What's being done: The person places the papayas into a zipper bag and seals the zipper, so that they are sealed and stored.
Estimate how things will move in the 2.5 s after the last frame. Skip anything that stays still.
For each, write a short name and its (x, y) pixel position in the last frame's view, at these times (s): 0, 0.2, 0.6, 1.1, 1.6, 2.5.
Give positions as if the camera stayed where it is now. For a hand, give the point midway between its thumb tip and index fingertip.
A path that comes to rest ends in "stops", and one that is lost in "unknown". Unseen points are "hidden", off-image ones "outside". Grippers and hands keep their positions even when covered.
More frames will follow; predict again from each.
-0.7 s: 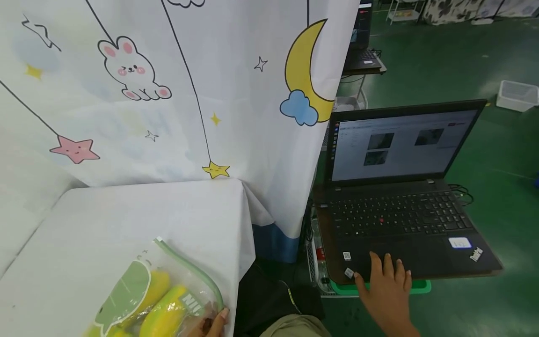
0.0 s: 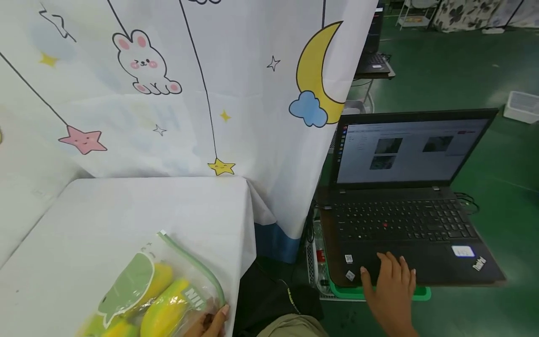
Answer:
right hand: (375, 267) (377, 267) (385, 265) (401, 262) (395, 260) (331, 252)

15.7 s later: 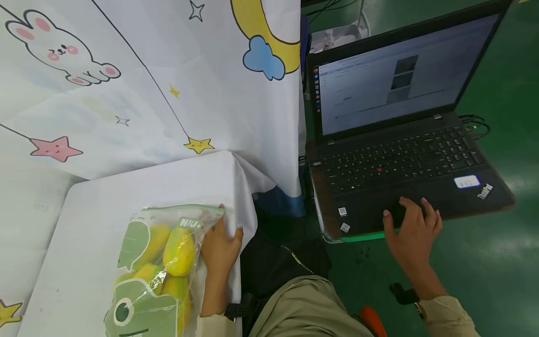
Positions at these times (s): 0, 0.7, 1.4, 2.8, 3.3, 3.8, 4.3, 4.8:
right hand: (397, 207) (408, 202) (354, 214) (373, 210) (382, 208) (385, 206) (379, 207) (381, 216)

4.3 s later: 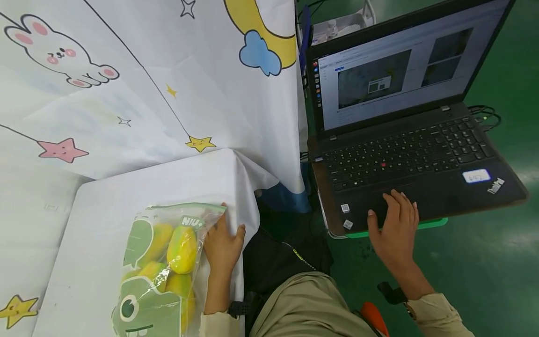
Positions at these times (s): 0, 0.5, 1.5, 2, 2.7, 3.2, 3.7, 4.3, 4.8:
right hand: (382, 204) (385, 213) (380, 214) (340, 228) (330, 233) stops

